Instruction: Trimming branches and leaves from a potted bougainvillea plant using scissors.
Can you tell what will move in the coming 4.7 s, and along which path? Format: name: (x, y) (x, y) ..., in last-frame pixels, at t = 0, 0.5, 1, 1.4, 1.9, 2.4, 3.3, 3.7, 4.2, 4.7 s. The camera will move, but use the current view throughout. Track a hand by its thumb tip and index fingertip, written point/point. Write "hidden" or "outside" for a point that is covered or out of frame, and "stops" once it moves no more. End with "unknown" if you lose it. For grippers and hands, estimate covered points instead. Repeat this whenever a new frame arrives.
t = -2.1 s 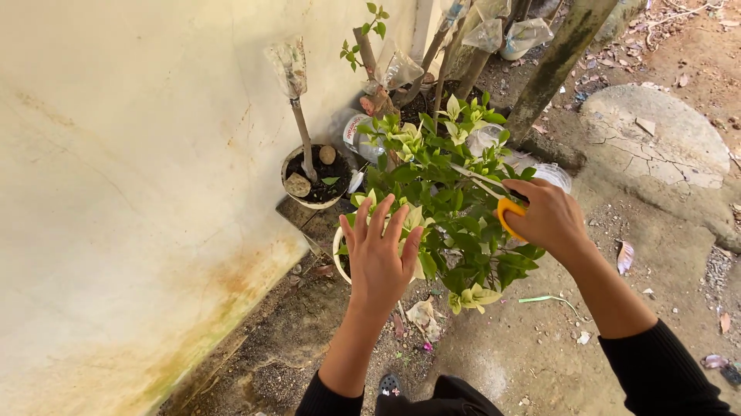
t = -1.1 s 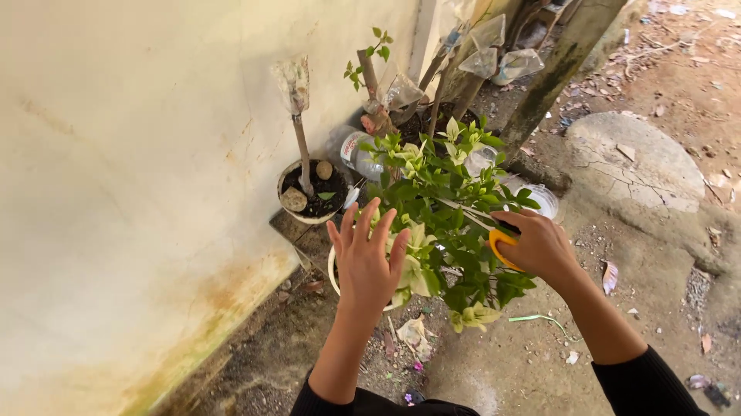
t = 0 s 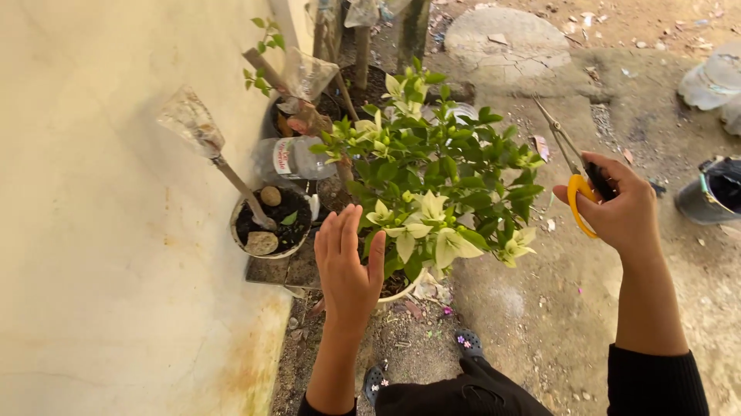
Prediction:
scissors with yellow and black handles: (578, 172) (573, 211) (565, 252) (563, 273) (561, 266) (560, 262) (565, 255) (565, 253) (565, 261) (577, 258)
left hand: (381, 233)/(357, 209) (459, 244)/(448, 218) (453, 269)/(444, 231) (506, 298)/(509, 272) (515, 285)/(506, 250) (519, 285)/(510, 253) (523, 285)/(512, 258) (523, 286)/(513, 259) (531, 296)/(522, 271) (504, 312)/(499, 291)
right hand: (560, 190)/(584, 165) (561, 235)/(572, 206) (555, 270)/(568, 246) (558, 288)/(562, 253) (556, 287)/(557, 251) (554, 283)/(561, 245) (559, 277)/(567, 240) (562, 273)/(563, 241) (560, 278)/(565, 247) (570, 276)/(581, 250)

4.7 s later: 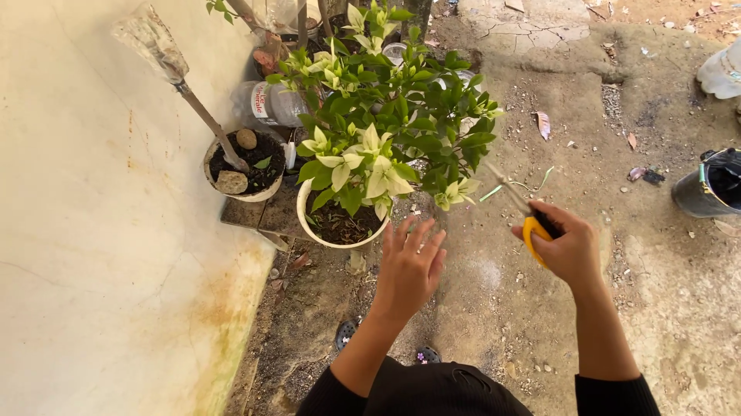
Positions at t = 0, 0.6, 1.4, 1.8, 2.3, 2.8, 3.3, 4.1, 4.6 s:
scissors with yellow and black handles: (527, 211) (510, 233) (502, 225) (500, 223) (493, 231) (473, 225) (474, 221) (475, 216) (479, 217)
left hand: (444, 254)/(442, 234) (443, 222)/(441, 188) (439, 218)/(439, 183) stops
right hand: (517, 228)/(533, 205) (502, 251)/(519, 224) (490, 243)/(508, 215) (490, 240)/(507, 215) (488, 238)/(482, 231) (482, 220)/(454, 231) (486, 213)/(455, 227) (483, 210)/(460, 223) (494, 208)/(459, 224)

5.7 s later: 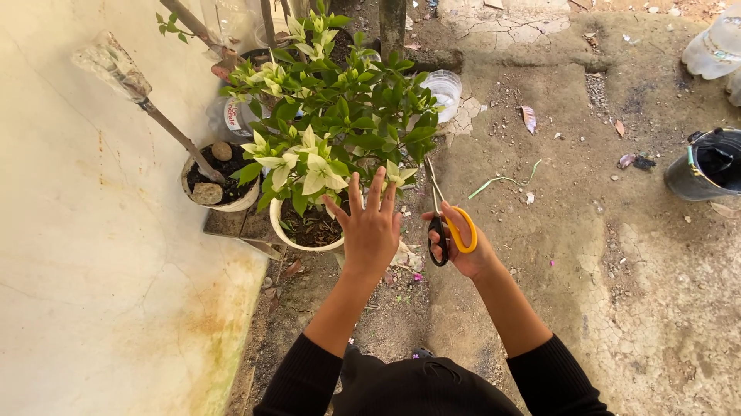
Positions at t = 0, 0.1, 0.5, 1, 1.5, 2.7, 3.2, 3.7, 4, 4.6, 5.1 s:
scissors with yellow and black handles: (441, 208) (440, 206) (444, 208) (451, 200) (437, 205) (426, 243) (411, 253) (413, 242) (414, 236) (407, 242) (379, 234)
left hand: (398, 214)/(391, 183) (397, 215)/(389, 184) (398, 221)/(392, 193) (387, 254)/(377, 230) (387, 259)/(375, 238) (348, 272)/(333, 247) (346, 269)/(333, 244) (351, 269)/(339, 243) (350, 270)/(338, 245) (349, 273)/(336, 248) (336, 276)/(318, 253)
right hand: (447, 202)/(428, 217) (445, 200)/(427, 216) (445, 207)/(432, 218) (452, 199)/(440, 207) (431, 201)/(421, 211) (420, 254)/(421, 242) (400, 266)/(406, 249) (402, 256)/(421, 233) (402, 248)/(420, 227) (395, 257)/(406, 238) (366, 245)/(381, 227)

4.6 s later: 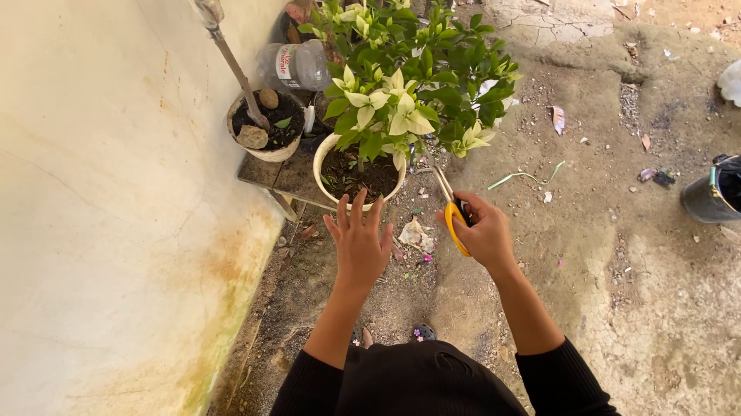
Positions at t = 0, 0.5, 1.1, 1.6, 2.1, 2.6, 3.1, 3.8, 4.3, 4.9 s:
scissors with yellow and black handles: (452, 203) (425, 191) (433, 210) (429, 186) (419, 194) (425, 185) (421, 183) (412, 186) (416, 179) (411, 185)
left hand: (388, 225)/(379, 200) (376, 226)/(362, 201) (379, 147)/(381, 122) (373, 141)/(383, 114) (369, 139)/(381, 112) (371, 140)/(381, 113) (369, 141)/(379, 113) (361, 140)/(378, 112) stops
right hand: (439, 215)/(449, 200) (413, 199)/(426, 186) (423, 223)/(437, 210) (414, 196)/(436, 181) (403, 209)/(422, 193) (412, 197)/(434, 187) (408, 194)/(430, 181) (404, 198)/(420, 180) (407, 188)/(428, 174) (393, 201)/(415, 189)

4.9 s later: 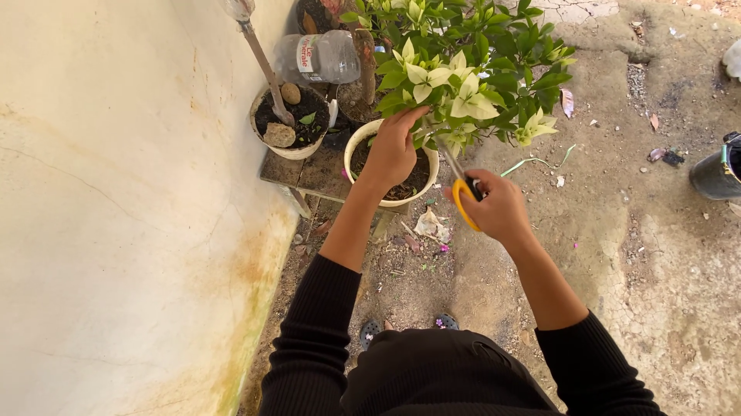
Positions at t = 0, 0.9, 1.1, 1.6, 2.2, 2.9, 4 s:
scissors with yellow and black handles: (460, 179) (489, 198) (482, 183) (476, 168) stops
left hand: (408, 134)/(424, 106) (417, 160)/(432, 131) (417, 155)/(428, 120) (413, 140)/(427, 103) (414, 138)/(428, 104) (413, 140)/(428, 105) (416, 144)/(428, 110)
right hand: (444, 195)/(461, 182) (477, 214)/(489, 200) (472, 205)/(497, 177) (475, 191)/(489, 158) (484, 194)/(492, 157) (486, 181)/(482, 152) (486, 189)/(487, 156)

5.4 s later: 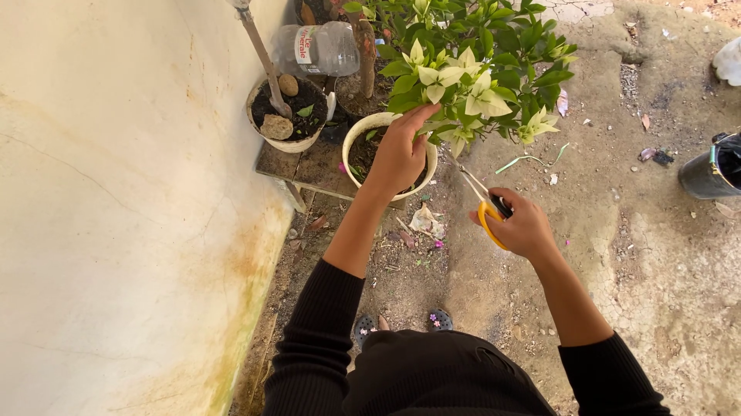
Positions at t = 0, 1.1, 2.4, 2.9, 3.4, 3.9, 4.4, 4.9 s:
scissors with yellow and black handles: (485, 200) (457, 187) (450, 173) (467, 200) (450, 190) (445, 181) (447, 188) (447, 195)
left hand: (422, 138)/(438, 103) (420, 142)/(439, 110) (394, 166)/(402, 146) (408, 166)/(417, 140) (409, 149)/(419, 121) (409, 149)/(415, 120) (408, 153)/(416, 130) (371, 180)/(367, 156)
right hand: (471, 215)/(492, 198) (447, 199)/(458, 188) (439, 184)/(454, 169) (454, 212)/(464, 202) (435, 202)/(447, 194) (434, 189)/(441, 182) (437, 195)/(441, 187) (436, 211)/(454, 194)

